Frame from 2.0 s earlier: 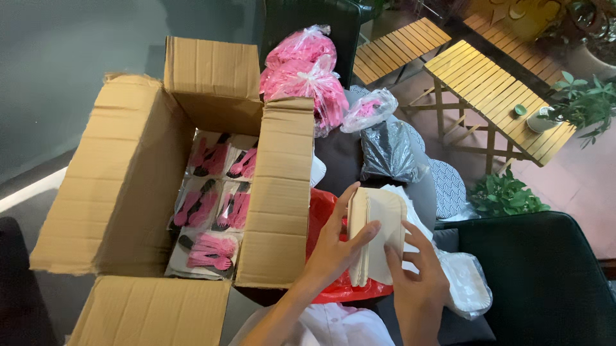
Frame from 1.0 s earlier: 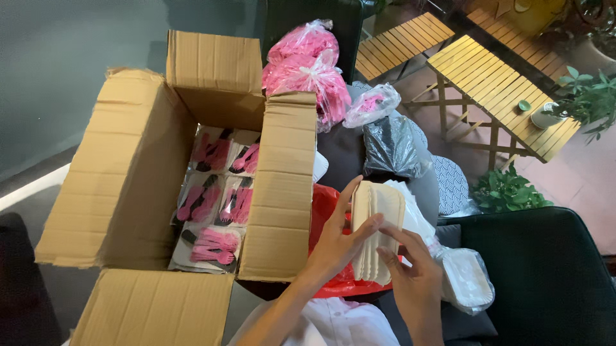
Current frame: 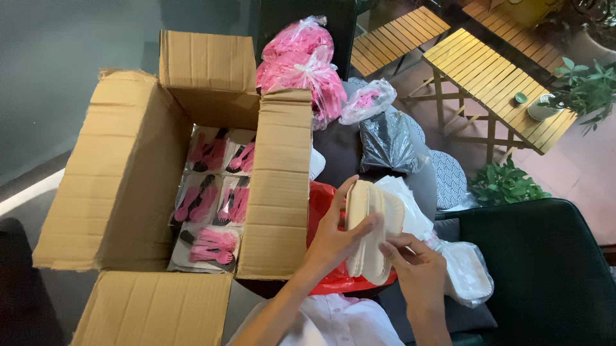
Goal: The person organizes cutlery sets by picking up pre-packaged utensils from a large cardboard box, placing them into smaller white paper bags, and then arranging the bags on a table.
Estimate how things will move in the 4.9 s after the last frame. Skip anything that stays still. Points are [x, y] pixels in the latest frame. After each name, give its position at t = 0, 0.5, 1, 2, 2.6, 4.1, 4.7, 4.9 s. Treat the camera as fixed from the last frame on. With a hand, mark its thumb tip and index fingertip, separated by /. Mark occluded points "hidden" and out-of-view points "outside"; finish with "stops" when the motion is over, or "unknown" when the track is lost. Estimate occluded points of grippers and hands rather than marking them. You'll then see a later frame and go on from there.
stack of white paper trays: [373, 231] [379, 230] [371, 228] [374, 225] [371, 225] [361, 223] [350, 222] [341, 235]
left hand: [376, 217]/[358, 177] [380, 218]/[361, 178] [378, 216]/[357, 177] [379, 214]/[356, 176] [379, 210]/[355, 174] [361, 203]/[354, 178] [331, 222]/[335, 219] [317, 233]/[320, 234]
right hand: [381, 245]/[383, 239] [397, 232]/[405, 225] [380, 241]/[379, 222] [380, 236]/[396, 221] [380, 241]/[384, 223] [353, 254]/[361, 235] [350, 261]/[355, 236] [367, 212]/[366, 205]

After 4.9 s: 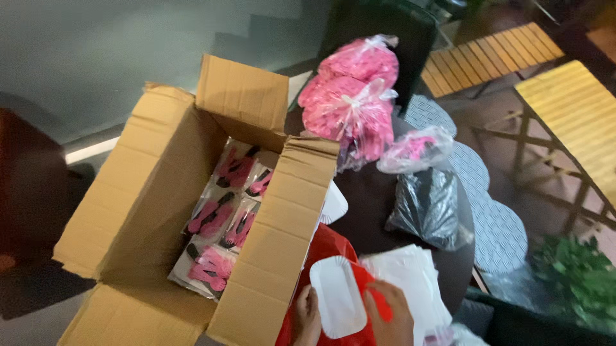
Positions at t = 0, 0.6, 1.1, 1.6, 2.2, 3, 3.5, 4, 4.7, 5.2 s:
stack of white paper trays: [338, 296] [322, 305] [325, 308] [332, 316] [324, 315] [325, 308] stops
white paper tray: hidden hidden [323, 192] [368, 239] [324, 311] [323, 308] stops
white paper tray: hidden hidden hidden hidden hidden hidden hidden hidden [359, 286] [377, 326]
white paper tray: hidden hidden hidden hidden hidden hidden hidden hidden [360, 291] [378, 341]
left hand: [312, 287]/[318, 286] [310, 300]/[308, 304] [316, 307]/[314, 304] [333, 296]/[336, 284] [311, 308]/[301, 323] [317, 306]/[302, 325] [319, 310]/[304, 294] [317, 312]/[299, 295] [338, 286]/[340, 300] [352, 321]/[360, 316]
right hand: [367, 292]/[369, 283] [324, 213]/[330, 183] [318, 213]/[333, 183] [386, 244]/[361, 243] [359, 258]/[362, 249] [329, 205]/[328, 187] [324, 200]/[328, 184] [331, 205]/[329, 186] [372, 307]/[353, 287] outside/[405, 342]

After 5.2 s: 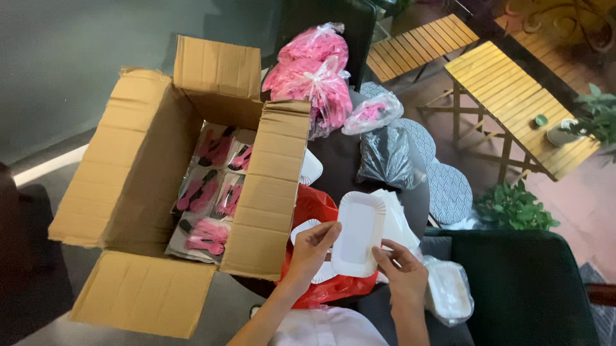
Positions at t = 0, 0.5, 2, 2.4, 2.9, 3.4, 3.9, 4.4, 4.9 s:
stack of white paper trays: [313, 250] [313, 250] [313, 250] [313, 250] [319, 240] [318, 239] [315, 247] [322, 224] [349, 218]
white paper tray: [358, 234] [344, 255] [337, 250] [318, 244] hidden hidden hidden hidden hidden
white paper tray: [360, 234] [346, 256] [367, 204] [329, 136] [309, 147] [302, 152] [308, 158] stops
clear cellophane bag: hidden hidden hidden hidden hidden hidden hidden [386, 215] [408, 210]
left hand: [338, 225]/[343, 225] [332, 250]/[339, 235] [322, 255]/[320, 252] [305, 249]/[297, 250] [338, 238]/[295, 218] [338, 240]/[311, 214] [334, 247]/[310, 221] [343, 226]/[317, 197] [364, 229]/[341, 195]
right hand: [374, 250]/[380, 241] [353, 266]/[358, 255] [382, 209]/[385, 207] [342, 138]/[342, 134] [305, 161]/[313, 147] [297, 173]/[312, 144] [365, 185]/[363, 177] [390, 221]/[400, 209] [416, 208]/[421, 207]

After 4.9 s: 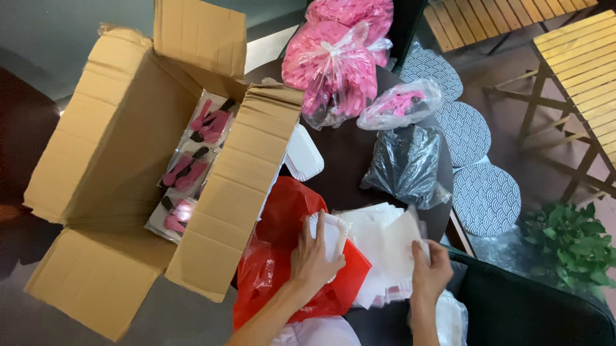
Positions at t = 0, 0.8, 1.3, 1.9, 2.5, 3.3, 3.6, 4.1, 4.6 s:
clear cellophane bag: [404, 244] [371, 256] [370, 241] [336, 286] [327, 280] [297, 304] [311, 306] [310, 265] [331, 265]
left hand: [342, 257]/[324, 212] [350, 251]/[348, 238] [377, 269]/[363, 228] [329, 245]/[349, 233] [322, 241]/[338, 246] [310, 279]/[334, 277] [316, 294]/[319, 299] [297, 324]/[310, 306] [330, 307]/[325, 303]
right hand: [415, 243]/[423, 242] [377, 254]/[377, 244] [367, 255]/[370, 254] [338, 259]/[340, 244] [336, 264]/[334, 251] [315, 293]/[315, 289] [301, 309]/[314, 285] [347, 304]/[350, 285] [349, 301]/[344, 295]

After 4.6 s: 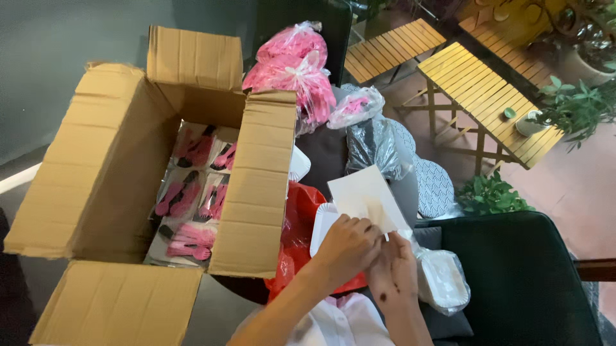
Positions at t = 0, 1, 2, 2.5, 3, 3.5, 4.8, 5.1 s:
stack of white paper trays: [325, 229] [325, 229] [325, 229] [325, 229] [332, 232] [336, 248] [327, 237] [339, 215]
clear cellophane bag: [369, 205] [385, 214] [308, 215] [262, 202] [252, 202] [259, 192] [301, 200] [329, 196]
left hand: [379, 239]/[373, 239] [394, 260]/[392, 255] [287, 195]/[334, 182] [256, 193]/[286, 171] [260, 195]/[272, 170] [257, 179]/[276, 161] [291, 184]/[330, 170] [330, 197]/[366, 192]
right hand: [390, 233]/[385, 229] [377, 237]/[381, 228] [317, 255]/[306, 237] [355, 249]/[351, 241] [346, 244]/[349, 246] [356, 249]/[351, 242] [350, 287]/[349, 238] [358, 258]/[357, 233]

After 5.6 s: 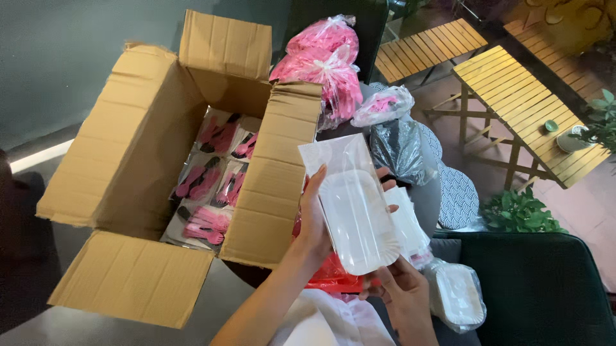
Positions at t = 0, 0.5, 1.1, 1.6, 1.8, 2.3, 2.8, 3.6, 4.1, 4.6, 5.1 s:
stack of white paper trays: [358, 221] [366, 215] [370, 204] [371, 206] [362, 209] [367, 206] [364, 207] [362, 205] [377, 206] [396, 214] [390, 205]
clear cellophane bag: [350, 204] [362, 203] [367, 204] [371, 206] [362, 211] [369, 211] [365, 214] [363, 214] [378, 214] [398, 217] [392, 213]
red plastic bag: [329, 259] [329, 259] [329, 259] [329, 259] [329, 259] [329, 259] [329, 259] [329, 259] [329, 259] [337, 241] [335, 236]
left hand: [325, 167]/[376, 164] [337, 173]/[391, 180] [350, 182]/[396, 185] [344, 179]/[376, 176] [321, 164]/[347, 147] [330, 165]/[371, 155] [328, 164]/[357, 147] [333, 172]/[381, 166] [360, 188]/[370, 197] [323, 290]/[321, 286] [317, 281]/[313, 278]
right hand: [378, 265]/[375, 246] [374, 258]/[386, 240] [372, 251]/[387, 229] [381, 250]/[381, 241] [375, 256]/[367, 262] [380, 248]/[383, 260] [372, 253]/[365, 256] [379, 247]/[396, 228] [383, 247]/[375, 246] [400, 230]/[392, 236] [344, 289]/[337, 287]

